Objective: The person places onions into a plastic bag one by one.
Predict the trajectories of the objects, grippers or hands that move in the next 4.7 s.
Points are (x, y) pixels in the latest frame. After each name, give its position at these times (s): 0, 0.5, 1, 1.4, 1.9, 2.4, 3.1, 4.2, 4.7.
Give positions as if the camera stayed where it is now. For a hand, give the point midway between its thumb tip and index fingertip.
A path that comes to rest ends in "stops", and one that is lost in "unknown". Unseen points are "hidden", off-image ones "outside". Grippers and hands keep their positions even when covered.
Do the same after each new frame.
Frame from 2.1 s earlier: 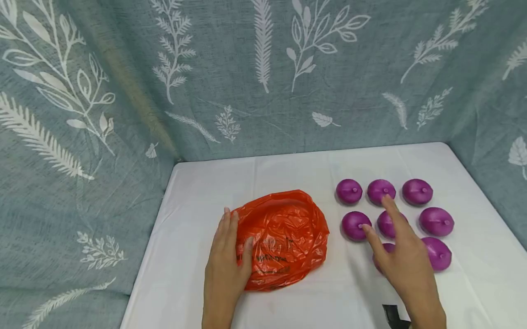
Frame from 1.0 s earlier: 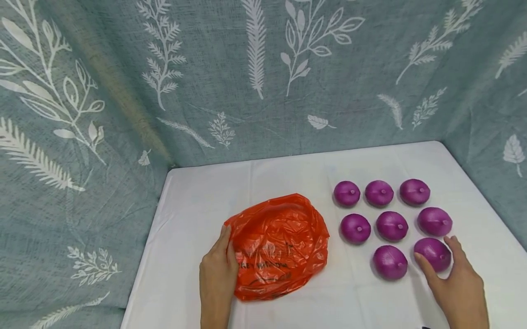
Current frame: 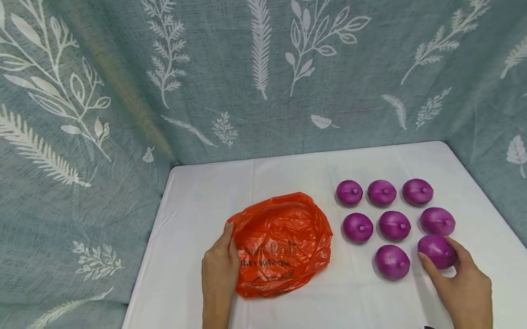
purple onion: (437, 251) (428, 225) (384, 201) (340, 195) (309, 196) (282, 209) (269, 223) (259, 228) (258, 230)
right hand: (421, 244) (410, 219) (367, 204) (327, 196) (295, 197) (267, 209) (255, 219) (244, 225) (247, 226)

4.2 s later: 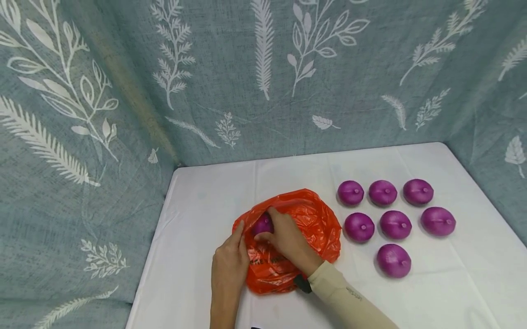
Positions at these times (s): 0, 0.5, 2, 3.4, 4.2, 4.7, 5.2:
purple onion: (437, 221) (437, 221) (437, 221) (437, 221) (444, 231) (444, 231) (450, 217)
right hand: (249, 224) (251, 225) (412, 169) (429, 222) (427, 225) (428, 224) (435, 212)

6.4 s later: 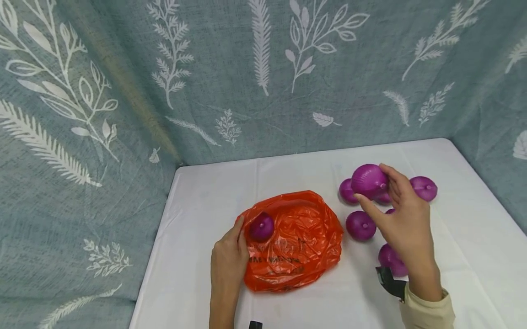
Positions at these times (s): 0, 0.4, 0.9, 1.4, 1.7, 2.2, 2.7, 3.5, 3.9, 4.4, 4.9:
purple onion: (370, 181) (332, 182) (301, 195) (287, 213) (285, 218) (284, 223) stops
right hand: (354, 182) (320, 184) (289, 196) (273, 212) (272, 217) (271, 220) (271, 220) (291, 205) (319, 193) (357, 181) (403, 172)

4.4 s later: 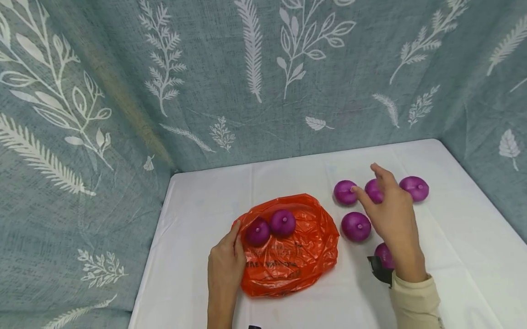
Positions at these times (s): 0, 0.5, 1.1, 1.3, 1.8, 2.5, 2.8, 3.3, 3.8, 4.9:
purple onion: (414, 188) (414, 188) (414, 188) (414, 188) (414, 188) (413, 185) (414, 185) (413, 185) (415, 186) (427, 163)
right hand: (350, 177) (393, 166) (415, 170) (416, 174) (410, 179) (401, 183) (400, 182) (400, 183) (401, 184) (414, 163)

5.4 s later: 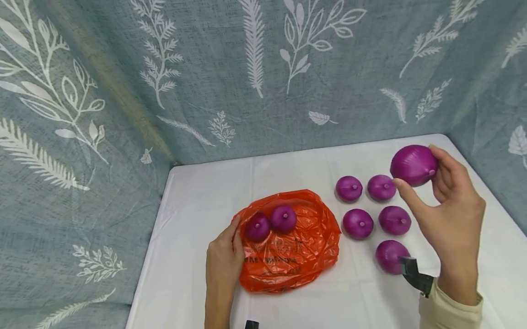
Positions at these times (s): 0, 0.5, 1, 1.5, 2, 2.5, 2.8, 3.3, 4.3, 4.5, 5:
purple onion: (413, 165) (362, 180) (326, 195) (310, 209) (308, 214) stops
right hand: (396, 168) (348, 182) (313, 194) (295, 207) (294, 209) (295, 211) (294, 210) (310, 199) (395, 186) (404, 190) (400, 203)

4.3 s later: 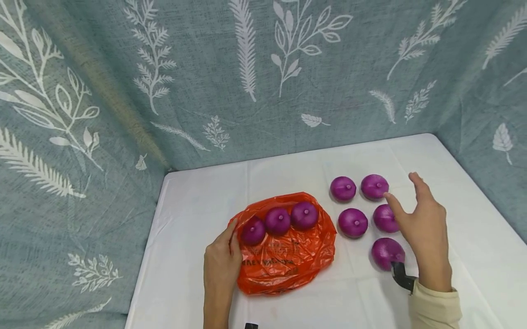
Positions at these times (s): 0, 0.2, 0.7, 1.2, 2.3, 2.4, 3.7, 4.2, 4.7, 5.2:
purple onion: (386, 218) (386, 218) (386, 218) (386, 218) (389, 222) (391, 221) (374, 208) (320, 224) (285, 231) (268, 236)
right hand: (386, 183) (395, 188) (391, 201) (380, 210) (374, 218) (376, 217) (361, 207) (309, 220) (275, 225) (257, 232)

